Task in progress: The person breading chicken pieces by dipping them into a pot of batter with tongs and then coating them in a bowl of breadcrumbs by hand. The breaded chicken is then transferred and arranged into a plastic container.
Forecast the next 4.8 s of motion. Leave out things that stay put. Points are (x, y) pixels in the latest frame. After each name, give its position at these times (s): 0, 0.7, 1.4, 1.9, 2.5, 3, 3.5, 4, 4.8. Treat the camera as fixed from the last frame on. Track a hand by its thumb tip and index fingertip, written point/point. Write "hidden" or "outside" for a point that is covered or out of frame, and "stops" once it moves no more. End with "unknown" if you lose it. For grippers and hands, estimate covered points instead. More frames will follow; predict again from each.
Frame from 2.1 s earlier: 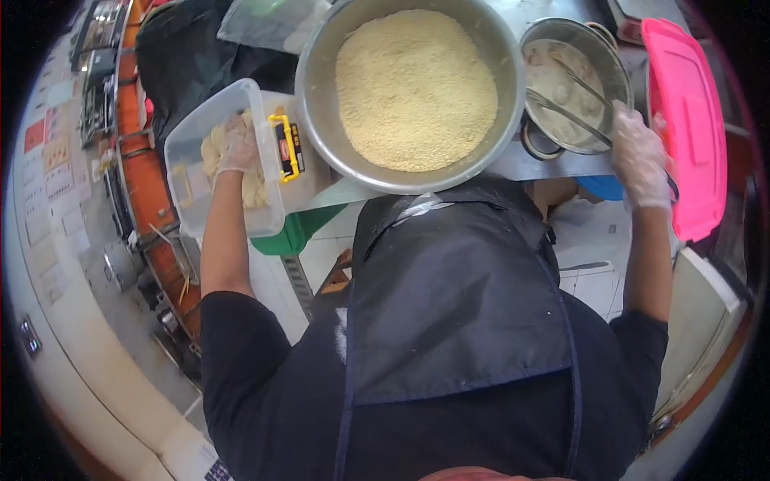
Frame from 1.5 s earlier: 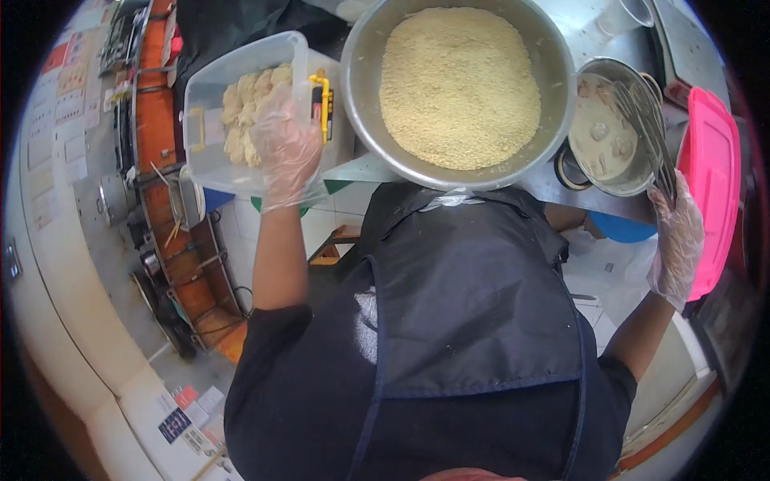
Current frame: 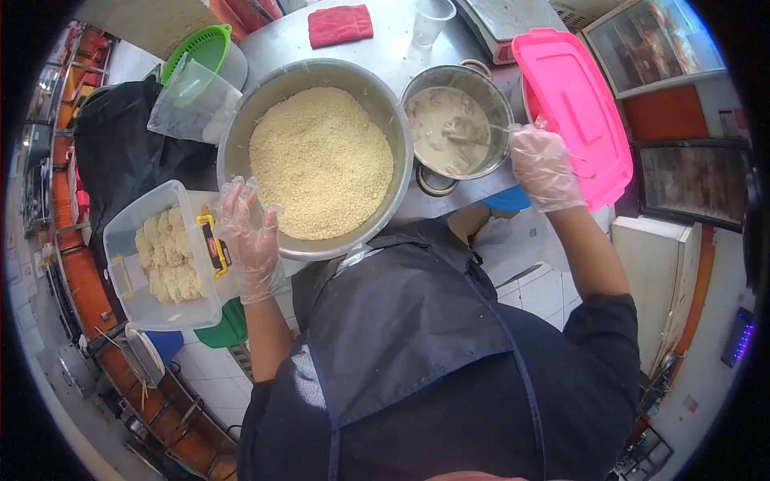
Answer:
metal tongs with black handle: (505, 130) (510, 128) (502, 126) (514, 125) (498, 166) (510, 155) (514, 134) (452, 157) (466, 150)
chicken piece: (457, 130) (449, 123) (449, 106) (454, 107) (437, 138) (463, 118) (479, 98) (384, 124) (324, 157)
left hand: (273, 210)/(256, 193) (284, 215)/(267, 195) (282, 219)/(267, 200) (287, 216)/(271, 195) (320, 212)/(320, 205) (339, 206)/(339, 199) (285, 149)/(280, 148) (274, 169)/(268, 163) (301, 190)/(301, 192)
right hand: (523, 142)/(521, 144) (527, 139)/(531, 133) (528, 148)/(525, 137) (535, 156)/(539, 139) (518, 196)/(517, 175) (532, 186)/(534, 168) (529, 168)/(533, 153) (485, 193)/(484, 167) (450, 165)/(456, 132)

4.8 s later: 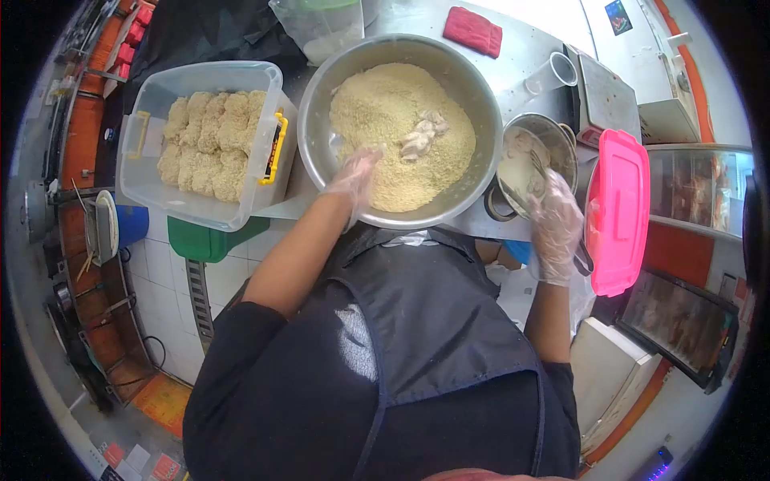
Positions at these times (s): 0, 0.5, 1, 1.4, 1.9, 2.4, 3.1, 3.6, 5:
metal tongs with black handle: (551, 195) (523, 199) stops
chicken piece: (422, 136) (422, 136) (423, 129) (401, 131) (425, 92) (389, 115) (387, 122) (362, 139) (381, 138)
left hand: (381, 148)/(369, 150) (379, 83)/(372, 87) (380, 102)/(392, 99) (378, 182)/(376, 167) (369, 197)/(362, 187) (366, 199)/(363, 187) (370, 202)/(355, 203) (370, 203)/(353, 203) (118, 179)/(132, 171)
right hand: (528, 199)/(545, 177) (455, 107)/(452, 119) (455, 132)/(455, 133) (390, 124)/(391, 133) (422, 78)/(420, 77) (397, 131)/(393, 98) (389, 102)/(390, 112) (349, 134)/(349, 142) (386, 147)/(384, 130)

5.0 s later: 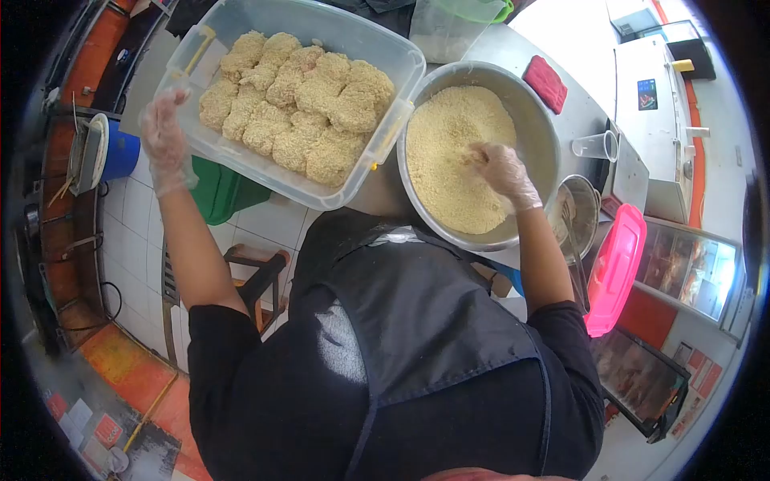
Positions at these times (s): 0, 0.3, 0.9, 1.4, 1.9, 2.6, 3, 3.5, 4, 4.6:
metal tongs with black handle: (575, 259) (575, 259) hidden hidden hidden hidden hidden (598, 275) (624, 262) (599, 250)
chicken piece: (474, 160) (492, 163) (478, 68) (201, 86) (201, 102) (206, 101) (202, 90) hidden hidden hidden
left hand: (162, 95)/(179, 92) (177, 56)/(188, 58) (174, 56)/(186, 61) (148, 66)/(174, 62) (142, 68)/(172, 62) (148, 66)/(175, 63) (179, 63)/(186, 73) (395, 159)/(387, 140) (440, 120)/(436, 103) (470, 173)/(447, 158)
right hand: (474, 169)/(473, 151) (500, 167)/(498, 149) (525, 45)/(512, 29) (209, 79)/(209, 69) (215, 120)/(198, 98) (212, 121)/(207, 99) (241, 62)/(233, 37) (581, 258)/(600, 230) (601, 274)/(612, 265) (586, 257)/(586, 245)

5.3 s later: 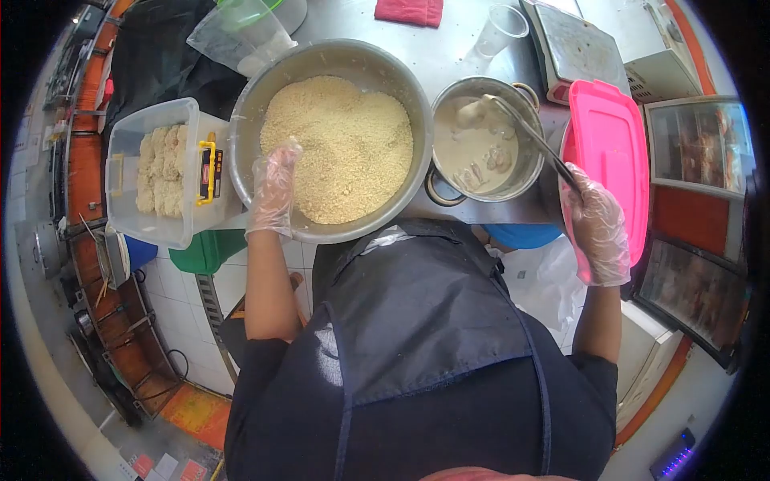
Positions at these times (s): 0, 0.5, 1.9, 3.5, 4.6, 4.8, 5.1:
metal tongs with black handle: (539, 142) (525, 185) (504, 166) (493, 172) stops
chicken piece: (473, 112) (457, 160) (331, 145) (335, 151) (317, 151) (309, 145) (312, 159)
left hand: (291, 149)/(294, 146) (377, 206)/(372, 205) (270, 125)/(265, 123) (277, 177)/(277, 163) (278, 130)/(281, 133) (278, 128)/(290, 128) (277, 185)/(280, 181)
right hand: (570, 192)/(570, 169) (563, 224)/(561, 197) (524, 209)/(528, 173) (335, 147)/(336, 152) (373, 130)/(377, 115) (351, 132)/(354, 123) (305, 145)/(306, 147)

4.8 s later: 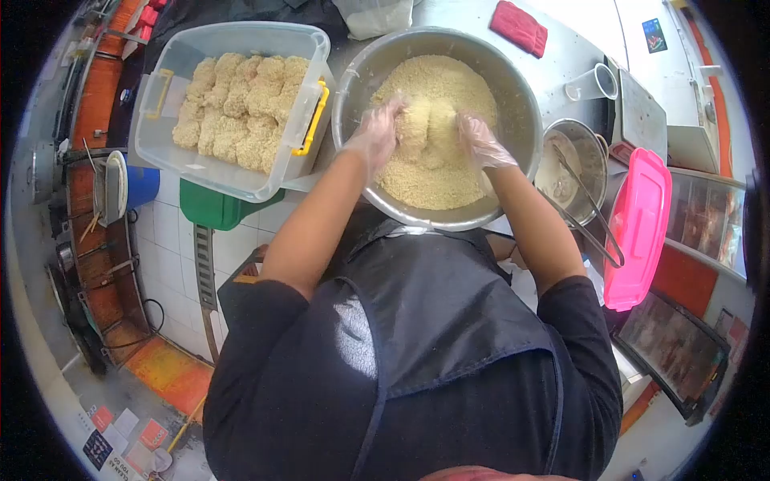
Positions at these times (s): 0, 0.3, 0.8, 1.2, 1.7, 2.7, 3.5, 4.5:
chicken piece: (416, 127) (422, 142) (420, 157) (415, 113) (428, 137) (435, 51) (205, 109) hidden
left hand: (402, 100)/(401, 103) (396, 159)/(392, 155) (395, 173)/(383, 170) (392, 175)/(388, 166) (357, 214)/(361, 188) (134, 162)/(158, 136) (125, 139)/(146, 118) (204, 112)/(212, 108)
right hand: (457, 128)/(455, 119) (421, 127)/(415, 128) (407, 149)/(406, 157) (415, 119)/(413, 115) (436, 147)/(436, 130) (451, 38)/(450, 25) (204, 113)/(205, 106) (526, 80)/(527, 62)

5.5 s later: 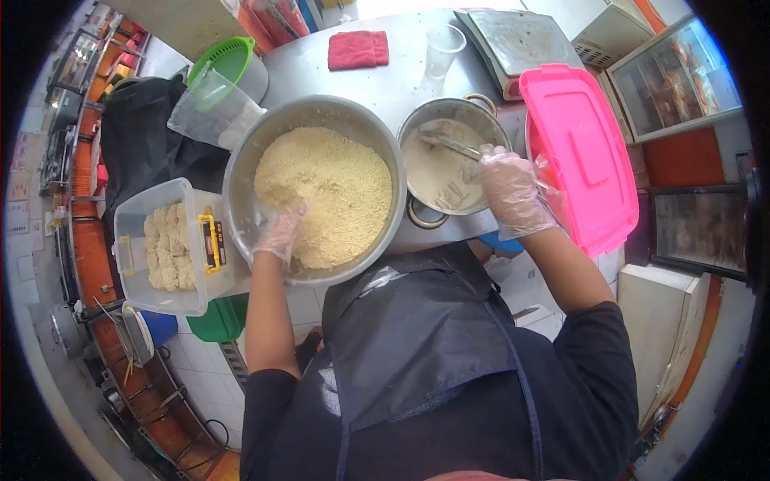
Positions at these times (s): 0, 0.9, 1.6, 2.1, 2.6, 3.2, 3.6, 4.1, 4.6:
metal tongs with black handle: (473, 152) (483, 144) (500, 143) (481, 149) (493, 146) (480, 185) (512, 157) (375, 180) (485, 208)
chicken piece: hidden (436, 129) (451, 136) (439, 141) (449, 132) (432, 171) (476, 127) (319, 196) (319, 196)
left hand: (299, 209)/(300, 208) (291, 211)/(290, 207) (289, 215)/(288, 210) (291, 216)/(291, 210) (291, 214)/(290, 209) (343, 251)/(352, 247) (310, 220)/(311, 210) (256, 208)/(253, 196) (283, 170)/(277, 164)
right hand: (495, 163)/(495, 160) (502, 157)/(502, 157) (531, 154)/(529, 151) (510, 159)/(508, 156) (531, 176)/(526, 156) (522, 214)/(512, 193) (537, 199)/(535, 173) (419, 207)/(416, 173) (393, 181)/(398, 147)

